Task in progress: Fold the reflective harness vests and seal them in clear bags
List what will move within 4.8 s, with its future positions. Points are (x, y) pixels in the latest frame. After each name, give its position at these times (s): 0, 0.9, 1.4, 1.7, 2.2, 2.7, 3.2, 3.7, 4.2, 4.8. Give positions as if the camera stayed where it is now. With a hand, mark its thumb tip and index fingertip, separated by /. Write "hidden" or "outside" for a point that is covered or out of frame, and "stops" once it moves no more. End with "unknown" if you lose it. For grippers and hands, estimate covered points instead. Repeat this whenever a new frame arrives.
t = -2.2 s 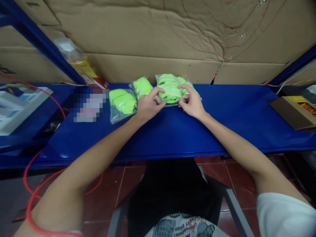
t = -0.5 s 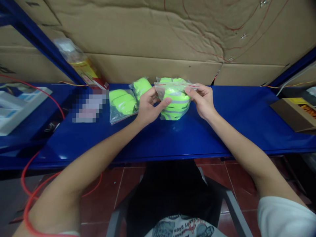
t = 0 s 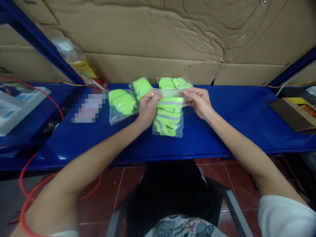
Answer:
bagged neon reflective vest: (168, 115) (168, 113) (168, 114) (168, 114) (171, 112) (172, 112) (173, 112) (173, 111) (173, 116) (174, 120)
left hand: (163, 94)/(161, 98) (168, 93)/(166, 94) (171, 92)/(163, 98) (172, 93)/(167, 97) (163, 88)/(158, 95) (163, 88)/(160, 93) (164, 88)/(161, 92) (165, 89)/(161, 91) (168, 93)/(164, 95) (171, 100)/(169, 99)
right hand: (182, 91)/(181, 95) (181, 90)/(182, 92) (179, 92)/(181, 93) (179, 93)/(181, 94) (180, 91)/(182, 93) (181, 92)/(183, 93) (181, 92)/(183, 93) (181, 92)/(184, 92) (178, 97)/(180, 97) (175, 100)/(178, 101)

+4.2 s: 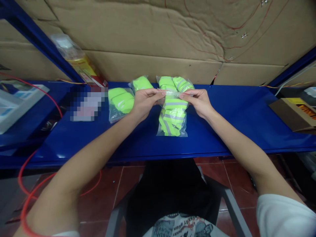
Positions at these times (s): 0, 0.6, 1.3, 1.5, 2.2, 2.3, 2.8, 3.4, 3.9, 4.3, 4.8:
bagged neon reflective vest: (173, 115) (173, 119) (175, 121) (174, 123) (175, 124) (173, 124) (171, 124) (169, 126) (177, 120) (179, 120) (199, 61)
left hand: (169, 92)/(164, 94) (171, 99)/(169, 98) (173, 100)/(170, 100) (174, 104)/(170, 102) (175, 102)/(171, 102) (174, 101)/(170, 102) (175, 104)/(170, 103) (176, 106)/(171, 104) (171, 94)/(169, 99) (171, 94)/(168, 100) (149, 76)/(153, 83)
right hand: (178, 96)/(181, 96) (176, 99)/(178, 100) (173, 103)/(177, 102) (173, 103)/(175, 101) (173, 104)/(175, 102) (173, 103)/(175, 102) (173, 103)/(174, 103) (173, 104)/(172, 102) (179, 97)/(180, 97) (179, 98)/(179, 99) (218, 64)/(207, 66)

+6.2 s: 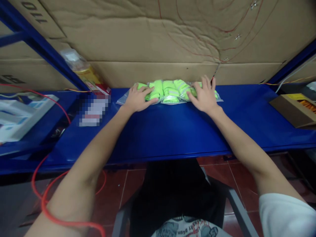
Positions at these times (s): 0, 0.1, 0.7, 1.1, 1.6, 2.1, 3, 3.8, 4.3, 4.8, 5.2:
bagged neon reflective vest: (184, 90) (183, 90) (184, 89) (184, 87) (198, 91) stops
neon reflective harness vest: (170, 92) (170, 92) (170, 92) (170, 92) (171, 91) (171, 91) (176, 92) (181, 86) (164, 97) (164, 96) (176, 90)
clear zip bag: (170, 93) (170, 93) (170, 93) (170, 93) (171, 93) (171, 93) (177, 92) (188, 73) (190, 6) (191, 66) (191, 66)
left hand: (157, 99)/(153, 89) (157, 97)/(153, 88) (176, 116)/(172, 96) (168, 107)/(171, 99) (170, 107)/(170, 107) (169, 105)/(168, 106) (172, 107)/(174, 107) (159, 87)/(159, 92) (143, 86)/(143, 86) (154, 105)/(161, 93) (156, 103)/(156, 103)
right hand: (186, 93)/(190, 87) (177, 101)/(180, 91) (171, 113)/(172, 95) (182, 100)/(178, 93) (181, 103)/(176, 98) (174, 106)/(174, 107) (185, 86)/(182, 87) (199, 69)/(192, 77) (209, 32)/(206, 36) (171, 108)/(167, 97) (187, 95)/(182, 86)

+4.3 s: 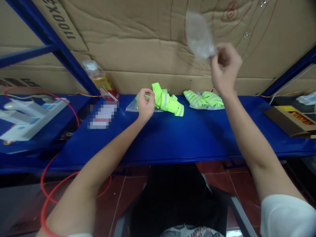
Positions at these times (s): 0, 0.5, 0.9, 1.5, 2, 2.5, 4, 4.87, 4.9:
neon reflective harness vest: (170, 103) (171, 103) (181, 98) (187, 102) stops
clear zip bag: (199, 36) (198, 80) stops
neon reflective harness vest: (157, 100) (157, 100) (157, 100) (157, 100) (166, 98) (166, 98) (165, 99) (168, 99) (168, 99)
clear zip bag: (157, 105) (157, 105) (157, 105) (157, 105) (165, 100) (164, 100) (165, 101) (168, 102) (168, 102)
left hand: (152, 93)/(152, 93) (161, 111)/(167, 100) (162, 109)/(162, 109) (168, 116)/(168, 114) (166, 112)/(166, 112) (165, 111)/(166, 113) (169, 113)/(168, 115) (165, 97)/(165, 100) (167, 99)/(166, 101)
right hand: (213, 54)/(210, 56) (176, 114)/(173, 104) (191, 103)/(186, 94) (174, 111)/(174, 111) (172, 110)/(170, 110) (172, 109)/(170, 110) (172, 112)/(170, 114) (172, 115)/(172, 114) (172, 115)/(172, 113)

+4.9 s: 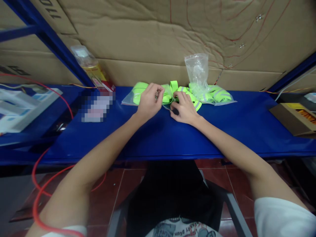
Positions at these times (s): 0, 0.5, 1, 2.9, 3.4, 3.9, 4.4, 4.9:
clear zip bag: (165, 95) (163, 88) hidden (164, 114) stops
neon reflective harness vest: (139, 92) (139, 92) (139, 92) (173, 88) (176, 87) (173, 87) (173, 86) (173, 90)
clear zip bag: (134, 95) (134, 95) (134, 95) (171, 90) (176, 88) stops
left hand: (164, 92)/(164, 95) (151, 81)/(153, 83) unknown
right hand: (170, 111)/(170, 108) (172, 104)/(174, 84) (176, 103)/(172, 96) (177, 92)/(173, 97) (188, 83)/(183, 84) (174, 102)/(175, 104) (174, 103)/(174, 107) (184, 94)/(187, 100)

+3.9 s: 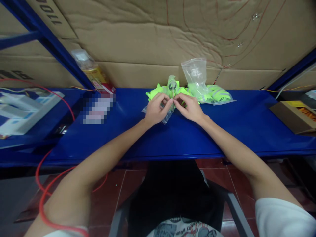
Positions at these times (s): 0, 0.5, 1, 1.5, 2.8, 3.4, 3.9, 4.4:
bagged neon reflective vest: (201, 94) (201, 94) hidden hidden (207, 95) (201, 90) (173, 93) (171, 91)
clear zip bag: (195, 74) (195, 74) (195, 74) (195, 74) (202, 63) (171, 77) stops
clear zip bag: (163, 115) (163, 115) (163, 115) (163, 115) (158, 134) (161, 128) stops
neon reflective harness vest: (172, 87) (172, 86) (172, 90) (171, 86) (145, 87) stops
clear zip bag: (172, 88) (172, 87) (173, 89) (169, 85) (187, 75) (177, 110) stops
left hand: (173, 100)/(169, 102) (173, 101)/(171, 102) (164, 98)/(159, 100) (153, 82)/(153, 88) (175, 131)/(171, 118) (180, 121)/(178, 119) (178, 110)/(171, 107) (174, 102)/(170, 107)
right hand: (173, 102)/(174, 103) (174, 103)/(174, 107) (183, 94)/(187, 99) unknown

